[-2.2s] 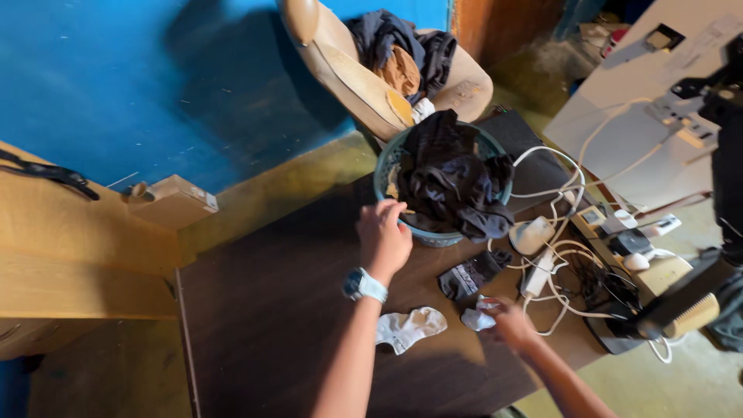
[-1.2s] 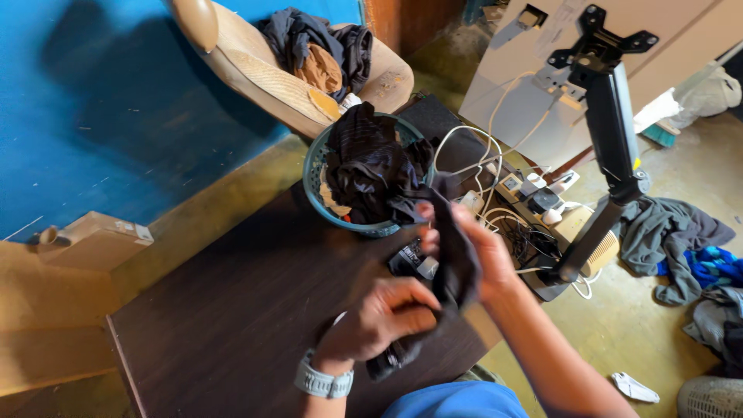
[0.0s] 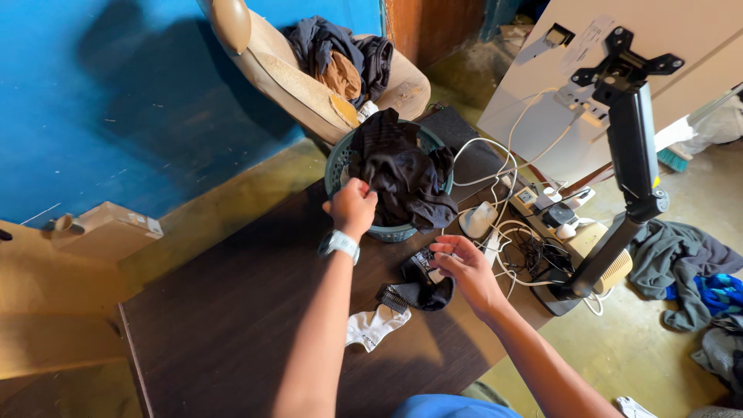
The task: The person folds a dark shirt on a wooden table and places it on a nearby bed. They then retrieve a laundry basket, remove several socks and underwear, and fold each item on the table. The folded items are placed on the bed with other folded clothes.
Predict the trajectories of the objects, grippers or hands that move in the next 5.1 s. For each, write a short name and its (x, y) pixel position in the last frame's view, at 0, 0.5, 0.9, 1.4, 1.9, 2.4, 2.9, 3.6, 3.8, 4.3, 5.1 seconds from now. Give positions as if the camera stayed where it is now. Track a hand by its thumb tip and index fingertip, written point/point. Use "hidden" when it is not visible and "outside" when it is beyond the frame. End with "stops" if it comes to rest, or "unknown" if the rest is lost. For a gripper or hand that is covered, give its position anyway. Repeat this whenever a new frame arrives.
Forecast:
long dark grey sock: (389, 186) (401, 185) (439, 180) (449, 236) (410, 208) (365, 255) (283, 313) (330, 291) stops
black sock with grey toe: hidden (432, 217) (503, 250) (581, 291) (547, 294) (497, 253) (413, 261) (384, 350) (403, 330) (345, 300) (345, 300)
left hand: (374, 193)/(367, 190) (366, 218)/(367, 197) (380, 204)/(380, 192) (398, 206)/(390, 217) (399, 223)/(406, 217) (369, 271)/(374, 219) (258, 338)/(245, 296) (348, 385)/(357, 365) (370, 377)/(365, 356) (325, 356)/(315, 343) (400, 197)/(384, 164)
right hand: (440, 255)/(438, 242) (421, 236)/(439, 198) (520, 218)/(502, 209) (593, 288)/(584, 254) (558, 287)/(546, 269) (581, 287)/(547, 241) (420, 291)/(382, 262) (376, 339)/(371, 343) (401, 312)/(405, 307) (396, 290)/(400, 263) (446, 267)/(461, 237)

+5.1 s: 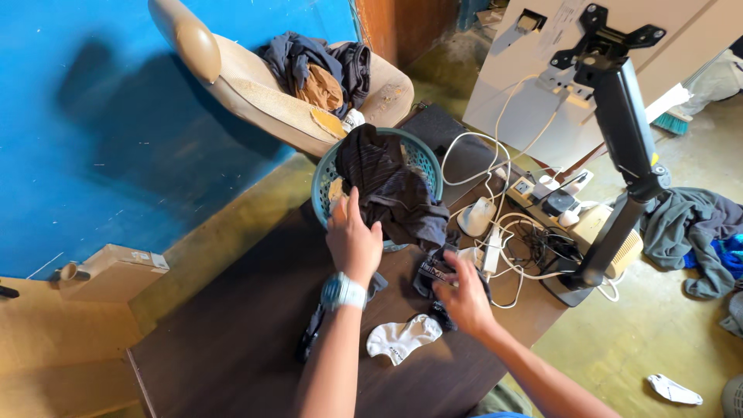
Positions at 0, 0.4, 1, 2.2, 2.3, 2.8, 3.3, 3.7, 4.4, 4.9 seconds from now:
dark navy underwear: (392, 186) (472, 229) (485, 265) (479, 292) stops
left hand: (376, 223)/(355, 193) (550, 307)/(552, 282) (386, 228)/(378, 219) (268, 352)/(252, 318) (260, 358)/(242, 328) (200, 370)/(200, 347) (47, 402)/(83, 350) (79, 400)/(121, 399) outside outside
right hand: (435, 287)/(446, 252) (510, 235)/(531, 214) (486, 280)/(505, 244) (457, 235)/(455, 234) (482, 237)/(474, 235) (489, 255)/(467, 262) (465, 237)/(462, 240) (511, 230)/(503, 239) (434, 272)/(445, 277) (428, 376)/(435, 368)

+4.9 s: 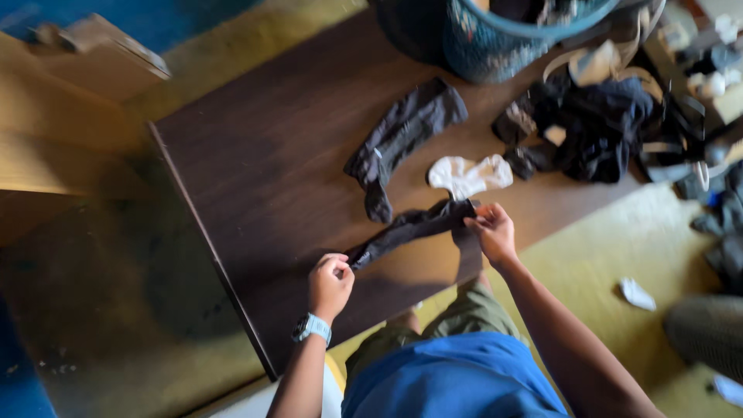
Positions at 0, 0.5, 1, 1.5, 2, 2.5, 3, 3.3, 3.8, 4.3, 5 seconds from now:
black sock with ribbed cuff: (529, 159) (529, 159) (515, 150) (523, 155) (523, 155) (523, 155) (523, 155) (523, 155) (523, 155) hidden hidden
long dark grey sock: (391, 125) (391, 125) (391, 125) (399, 131) (385, 155) (352, 212) (352, 212) (346, 213) (364, 179) (453, 46) (607, 56)
black sock with grey toe: (402, 147) (402, 147) (471, 119) (466, 125) stops
long dark grey sock: (409, 228) (433, 202) (433, 202) (433, 202) (402, 218) (379, 235) (376, 226) (359, 218) (371, 188) (420, 72) (498, 82)
left hand: (348, 266)/(345, 267) (376, 207)/(354, 188) (476, 176)/(474, 157) (358, 168)/(361, 155) (342, 206)/(348, 199) (321, 273)/(300, 262) (309, 275)/(306, 273) (311, 261)/(293, 250) (312, 235)/(306, 233) (270, 53)/(241, 0) outside
right hand: (467, 223)/(478, 217) (465, 193)/(478, 176) (526, 140)/(522, 137) (446, 197)/(450, 167) (439, 235)/(437, 202) (440, 218)/(447, 199) (440, 198)/(438, 200) (407, 189)/(422, 179) (432, 150)/(433, 146) (556, 103)/(579, 63) outside

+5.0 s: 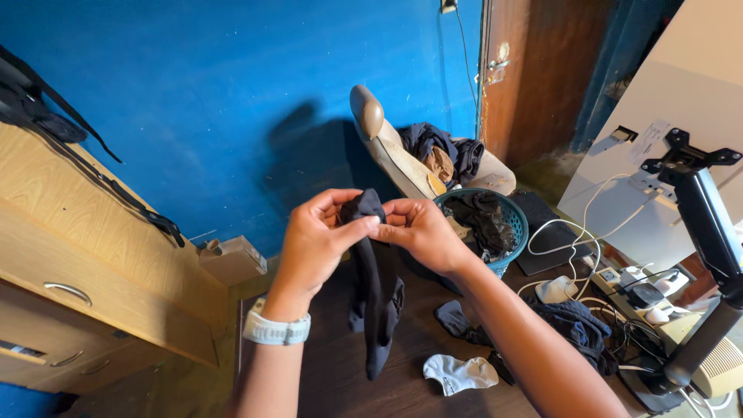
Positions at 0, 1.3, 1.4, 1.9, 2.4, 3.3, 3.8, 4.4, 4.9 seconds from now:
long dark grey sock: (374, 273) (340, 315) (340, 308) (324, 284) (328, 279) (353, 232) (332, 278) (340, 291) (350, 243)
long dark grey sock: (376, 279) (357, 310) (358, 304) (337, 280) (342, 274) (366, 225) (349, 269) (356, 282) (362, 237)
left hand: (372, 222)/(365, 198) (328, 251)/(326, 239) (312, 253)/(320, 222) (327, 248)/(327, 222) (332, 240)/(338, 217) (350, 329)/(297, 251) (299, 264)/(294, 258) (339, 244)/(347, 251) (313, 305)/(303, 299)
right hand: (370, 229)/(368, 221) (350, 240)/(341, 222) (354, 235)/(344, 221) (352, 248)/(339, 212) (362, 248)/(342, 225) (373, 225)/(369, 196) (374, 255)/(364, 228) (345, 290)/(348, 256) (374, 221)/(367, 199)

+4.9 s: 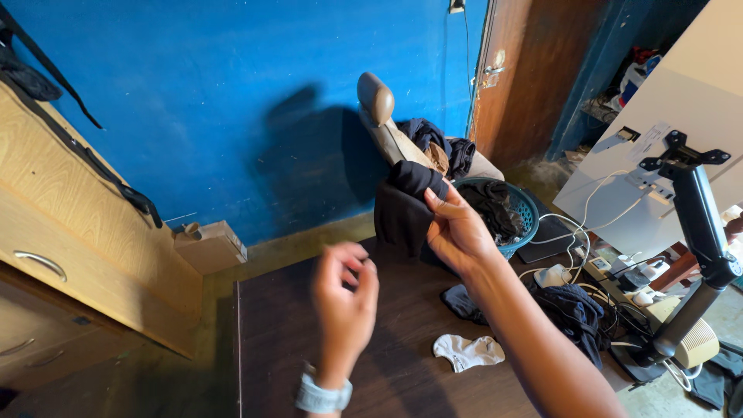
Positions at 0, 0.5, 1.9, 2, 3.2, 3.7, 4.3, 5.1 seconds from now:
long dark grey sock: (410, 207) (408, 206) (408, 222) (413, 229) (416, 241) (436, 248) (404, 226) (402, 233)
long dark grey sock: (410, 207) (408, 206) (408, 222) (413, 229) (416, 241) (436, 248) (404, 226) (402, 233)
left hand: (372, 263)/(364, 256) (391, 256)/(385, 244) (420, 243)/(395, 196) (414, 254)/(400, 200) (409, 260)/(409, 226) (432, 264)/(430, 235) (378, 238)/(384, 207) (374, 244)/(376, 228)
right hand: (429, 190)/(421, 169) (440, 195)/(438, 172) (420, 236)/(416, 211) (425, 241)/(411, 219) (427, 232)/(418, 227) (420, 216)/(412, 207) (403, 248)/(408, 211) (412, 245)/(420, 212)

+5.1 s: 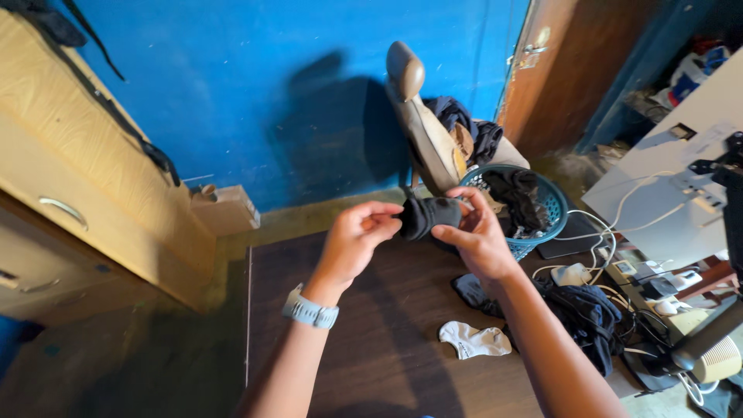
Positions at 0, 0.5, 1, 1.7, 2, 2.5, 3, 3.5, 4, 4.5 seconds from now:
long dark grey sock: (428, 216) (416, 218) (382, 197) (314, 292) (294, 272) (330, 296) (319, 404) outside outside (327, 319)
long dark grey sock: (428, 216) (416, 218) (382, 197) (314, 292) (294, 272) (330, 296) (319, 404) outside outside (327, 319)
left hand: (400, 225)/(403, 208) (398, 217)/(388, 224) (373, 209)/(354, 193) (309, 296)/(300, 303) (290, 275)/(282, 281) (321, 302)/(314, 306) outside outside outside (334, 329)/(316, 309)
right hand: (438, 230)/(449, 196) (420, 234)/(429, 205) (450, 203)/(425, 174) (393, 341)/(396, 332) (447, 402)/(448, 400) (400, 345)/(403, 336) (344, 394)/(332, 387) outside outside (349, 329)/(352, 312)

